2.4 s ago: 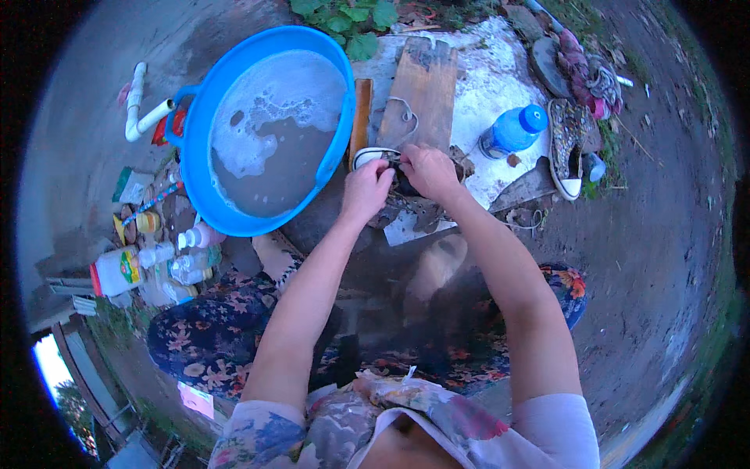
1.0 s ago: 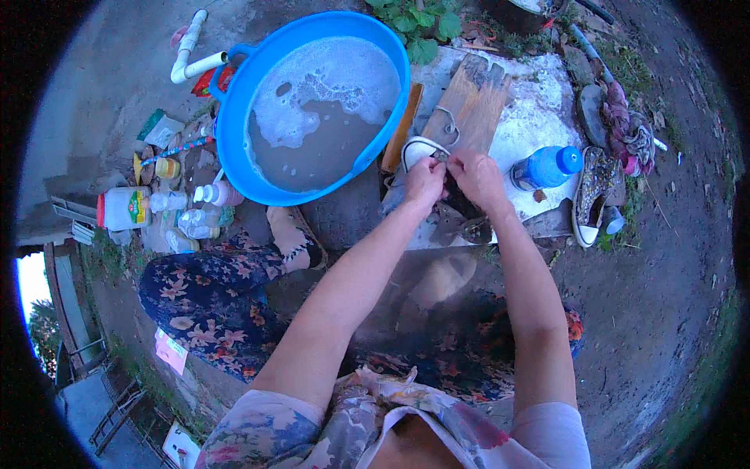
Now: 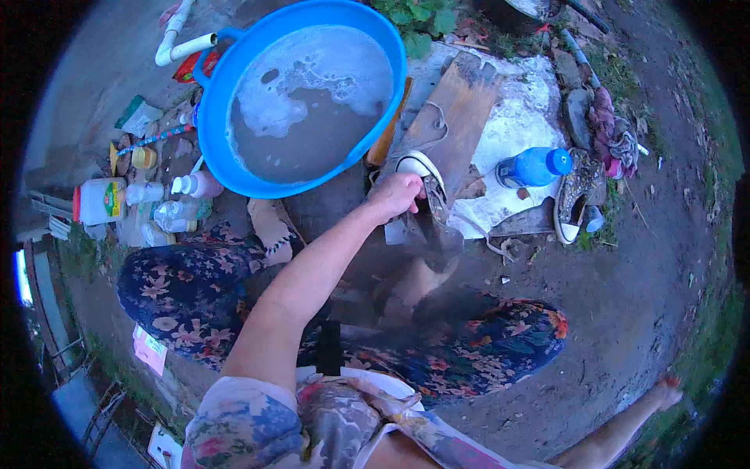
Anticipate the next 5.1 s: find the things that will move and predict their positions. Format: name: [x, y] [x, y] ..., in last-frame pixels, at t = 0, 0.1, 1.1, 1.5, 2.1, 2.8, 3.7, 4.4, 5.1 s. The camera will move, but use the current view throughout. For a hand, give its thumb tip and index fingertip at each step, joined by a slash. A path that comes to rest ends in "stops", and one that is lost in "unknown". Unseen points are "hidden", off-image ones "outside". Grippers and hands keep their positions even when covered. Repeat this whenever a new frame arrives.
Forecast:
patterned sneaker with white toe cap: [431, 205] [429, 199] [448, 169] [450, 166] [443, 161] [437, 183] [440, 173] [438, 177] [442, 165]
grey shoelace: [434, 131] [434, 131] [437, 155] [413, 185] [399, 182] [389, 189] [390, 190] [382, 197] [430, 174]
left hand: [415, 186]/[421, 196] [416, 176]/[422, 189] [426, 167]/[427, 153] [377, 214]/[380, 212] [446, 161]/[443, 158] [430, 179]/[429, 177] [436, 171]/[437, 169] [432, 176]/[437, 176] [413, 175]/[414, 153]
right hand: [675, 392]/[676, 384] [691, 331]/[692, 319] [455, 163]/[459, 159] [466, 159]/[471, 159] [459, 151]/[462, 155] [441, 155]/[448, 169] [436, 142]/[444, 151] [432, 152]/[445, 152] [451, 144]/[456, 139]

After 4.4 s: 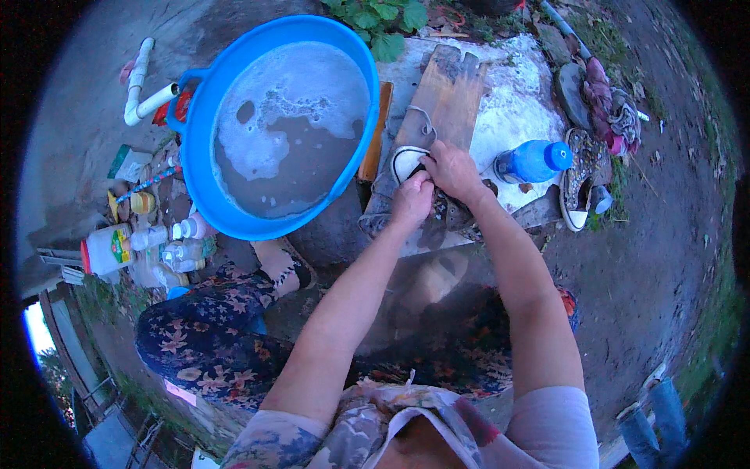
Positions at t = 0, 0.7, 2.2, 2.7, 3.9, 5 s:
patterned sneaker with white toe cap: [434, 183] [435, 172] [421, 192] [415, 188] [416, 186] [464, 162]
grey shoelace: [381, 211] [423, 186] [338, 223] [347, 217] [347, 209] [336, 216]
left hand: [427, 183]/[433, 181] [405, 190]/[403, 166] [300, 245]/[299, 239] [319, 240]/[321, 235] [379, 202]/[379, 199] [287, 264]/[289, 260]
right hand: [424, 160]/[437, 156] [441, 150]/[447, 142] [440, 183]/[441, 170] [409, 195]/[405, 183] [406, 193]/[405, 179] [451, 148]/[456, 142]

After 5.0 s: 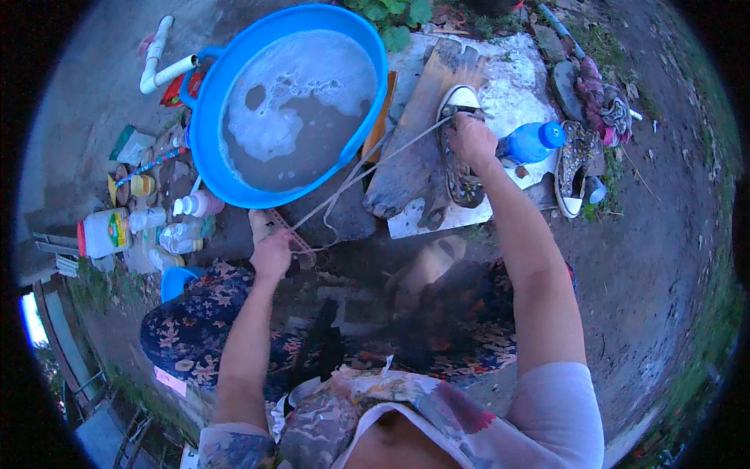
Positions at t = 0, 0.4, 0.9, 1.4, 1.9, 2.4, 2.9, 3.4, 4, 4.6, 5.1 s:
patterned sneaker with white toe cap: [463, 147] [446, 140] [445, 144] [449, 143] [449, 146] [455, 153] [454, 142] [454, 150] [455, 181] [514, 232] [514, 232]
grey shoelace: [337, 197] [355, 185] [340, 210] [345, 213] [345, 218] [344, 218] [344, 206] [344, 205] [373, 192] [348, 220] [252, 15]
left hand: [287, 242]/[290, 239] [415, 163]/[412, 153] [332, 232]/[332, 233] [422, 144]/[417, 151] [432, 165]/[426, 175] [413, 175]/[413, 185] [415, 161]/[417, 173] [403, 165]/[406, 186] [355, 192]/[348, 166] [355, 199]/[359, 195] unknown
right hand: [451, 133]/[455, 128] [432, 150]/[439, 147] [436, 139]/[440, 139] [432, 133]/[439, 144] [413, 139]/[429, 147] [409, 142]/[424, 147] [416, 132]/[441, 129] [435, 158]/[438, 148] [467, 206]/[468, 184] [435, 212]/[423, 161] [346, 64]/[343, 77]

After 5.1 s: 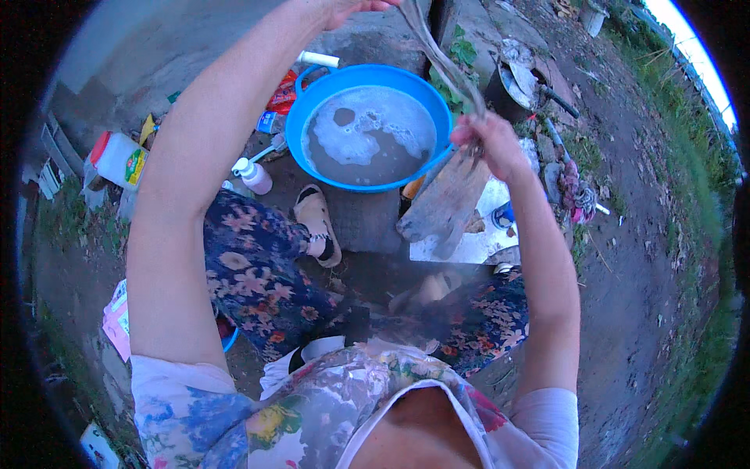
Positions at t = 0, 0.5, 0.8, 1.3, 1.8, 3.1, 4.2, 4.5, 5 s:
grey shoelace: [451, 73] [376, 147] [383, 138] [387, 141] [371, 143] [378, 146] [378, 139] [388, 127] [367, 155]
left hand: outside [362, 134]/[361, 144] [376, 132]/[379, 136] [367, 122]/[387, 128] [348, 129]/[366, 137] [366, 141]/[373, 148] [377, 131]/[379, 117] [347, 107]/[353, 109] [354, 132]/[366, 142]
right hand: [465, 117]/[456, 123] [398, 144]/[396, 151] [392, 120]/[384, 126] [385, 118]/[386, 120] [399, 118]/[386, 130] [384, 131]/[383, 133] [395, 118]/[379, 121] [407, 106]/[389, 111] [370, 143]/[368, 141]

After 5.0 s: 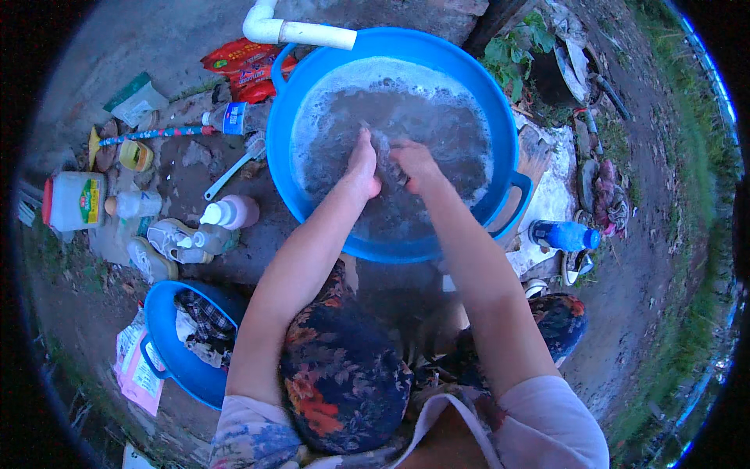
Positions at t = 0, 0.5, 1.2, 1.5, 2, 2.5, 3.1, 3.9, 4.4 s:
grey shoelace: [387, 162] [396, 155] [386, 154] [395, 154] hidden hidden hidden [340, 51] [404, 185]
worn wooden board: [527, 188] [527, 188] [527, 188] [527, 188] [513, 211] [505, 212] [595, 242] [420, 211] [396, 210]
left hand: [365, 129]/[381, 138] [371, 123]/[387, 146] [363, 130]/[388, 134] [387, 131]/[397, 135] [406, 146]/[397, 135] [359, 146]/[358, 141] [337, 147]/[338, 135] [351, 5]/[383, 24] [390, 182]/[394, 133]
right hand: [391, 147]/[387, 141] [406, 125]/[393, 131] [374, 133]/[382, 122] [393, 98]/[405, 90] [504, 210]/[513, 213] [514, 216]/[511, 222] [631, 255]/[625, 241] [446, 169]/[447, 184] [456, 147]/[450, 157]

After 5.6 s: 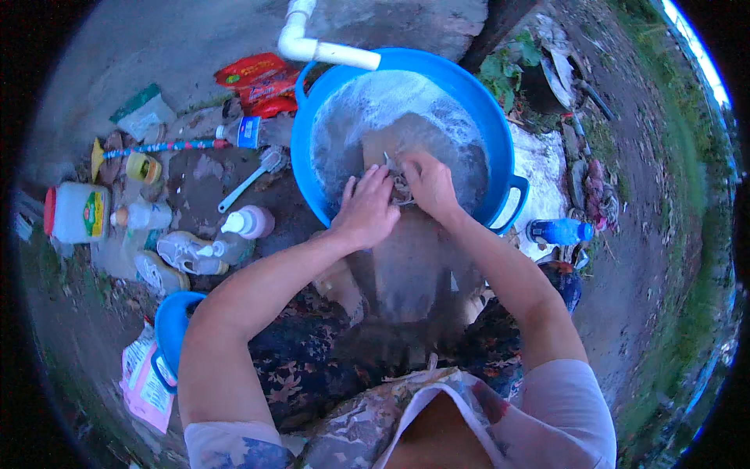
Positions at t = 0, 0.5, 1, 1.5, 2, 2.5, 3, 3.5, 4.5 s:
grey shoelace: [400, 185] [430, 154] [403, 182] [379, 141] [441, 133] [441, 149] [445, 148] [450, 147] [479, 137]
left hand: [399, 197]/[384, 167] [433, 150]/[425, 131] [418, 184]/[404, 150] [379, 118]/[380, 126] [447, 136]/[446, 128] [459, 144]/[446, 140] [393, 160]/[390, 132] [451, 144]/[451, 140] [509, 85]/[485, 103]
right hand: [402, 167]/[400, 159] [472, 124]/[414, 122] [541, 154]/[500, 148] [535, 179]/[500, 184] [539, 193]/[508, 199] [523, 199]/[502, 209] [529, 207]/[509, 216] [535, 217]/[516, 227] [540, 148]/[498, 142]

